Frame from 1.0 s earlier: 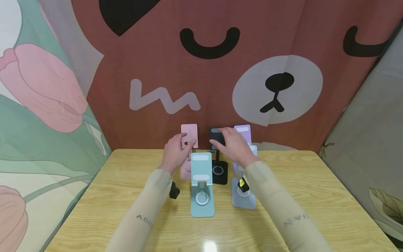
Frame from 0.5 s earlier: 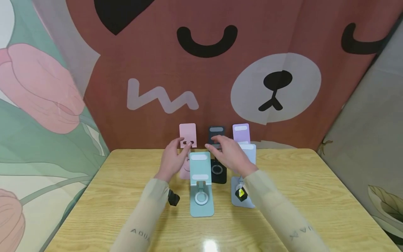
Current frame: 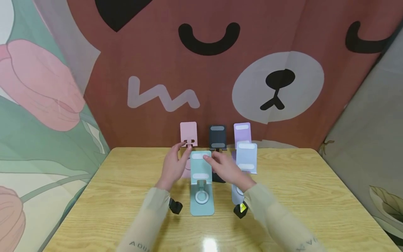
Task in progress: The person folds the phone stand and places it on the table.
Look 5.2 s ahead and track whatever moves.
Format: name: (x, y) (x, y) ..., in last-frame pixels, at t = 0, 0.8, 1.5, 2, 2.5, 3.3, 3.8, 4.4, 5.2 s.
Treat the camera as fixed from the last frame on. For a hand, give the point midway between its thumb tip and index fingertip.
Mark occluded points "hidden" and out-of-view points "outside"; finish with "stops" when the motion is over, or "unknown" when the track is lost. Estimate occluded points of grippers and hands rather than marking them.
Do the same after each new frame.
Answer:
mint green phone stand: (201, 181) (202, 178) (207, 157) (208, 154) (207, 154) (206, 158) (206, 158) stops
left hand: (189, 145) (189, 149) (196, 153) (200, 159) stops
right hand: (206, 160) (207, 156) (214, 134) (214, 131) (210, 132) (209, 130) (211, 131) (213, 132) (211, 136)

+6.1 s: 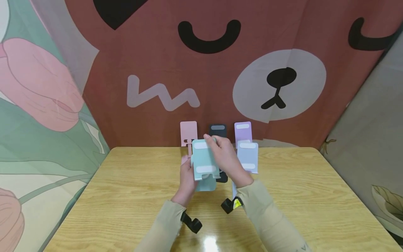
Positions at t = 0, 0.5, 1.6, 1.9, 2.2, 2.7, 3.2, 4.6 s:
left hand: (202, 158) (201, 156) (198, 156) (198, 155) (196, 152) (201, 151) (196, 148) (198, 153)
right hand: (209, 143) (208, 145) (209, 151) (209, 150) (210, 148) (210, 146) (210, 145) (209, 153)

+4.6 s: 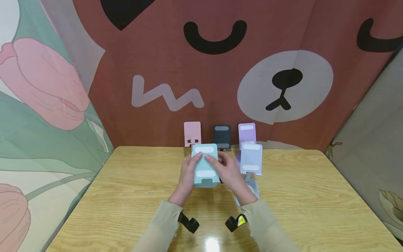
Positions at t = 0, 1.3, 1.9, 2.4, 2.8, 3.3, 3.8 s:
mint green phone stand: (206, 165) (207, 170) (207, 171) (207, 170) (201, 166) (191, 164) (171, 166)
left hand: (202, 153) (203, 155) (204, 156) (203, 156) (198, 154) (189, 152) (168, 155)
right hand: (212, 154) (213, 156) (214, 157) (214, 156) (229, 149) (248, 143) (259, 146)

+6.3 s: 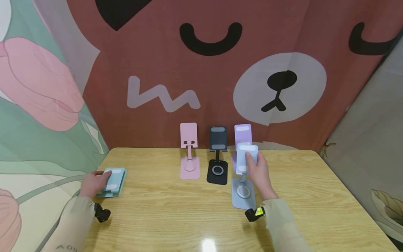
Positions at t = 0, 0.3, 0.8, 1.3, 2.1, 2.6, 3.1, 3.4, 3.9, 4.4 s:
light blue phone stand: (244, 175) (244, 175) (244, 175) (244, 175) (244, 175) (244, 175) (244, 176) (244, 175) (240, 170) (237, 167)
left hand: (106, 173) (106, 174) (106, 177) (105, 176) (109, 166) (123, 159) (136, 156) (145, 158) (155, 158) (166, 161)
right hand: (252, 151) (252, 152) (252, 151) (252, 151) (252, 151) (251, 151) (251, 151) (250, 151) (246, 145) (243, 141)

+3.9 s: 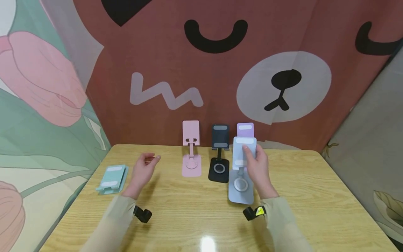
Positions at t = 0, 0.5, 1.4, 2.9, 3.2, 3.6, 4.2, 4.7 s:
light blue phone stand: (242, 169) (239, 166) (229, 162) (218, 167) (215, 168) (211, 170) stops
left hand: (157, 155) (168, 158) (189, 165) (208, 171) (206, 173) (207, 174) (205, 174) (205, 172)
right hand: (248, 144) (245, 140) (234, 137) (221, 142) (220, 142) (221, 144) (221, 147) (220, 144)

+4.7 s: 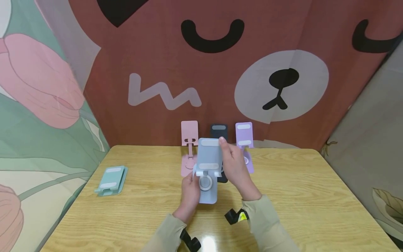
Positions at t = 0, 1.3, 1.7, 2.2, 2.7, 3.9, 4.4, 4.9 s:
light blue phone stand: (208, 170) (208, 170) (207, 171) (207, 171) (207, 173) (204, 176) stops
right hand: (218, 144) (220, 143) (219, 146) (218, 148) (217, 152) (212, 161) stops

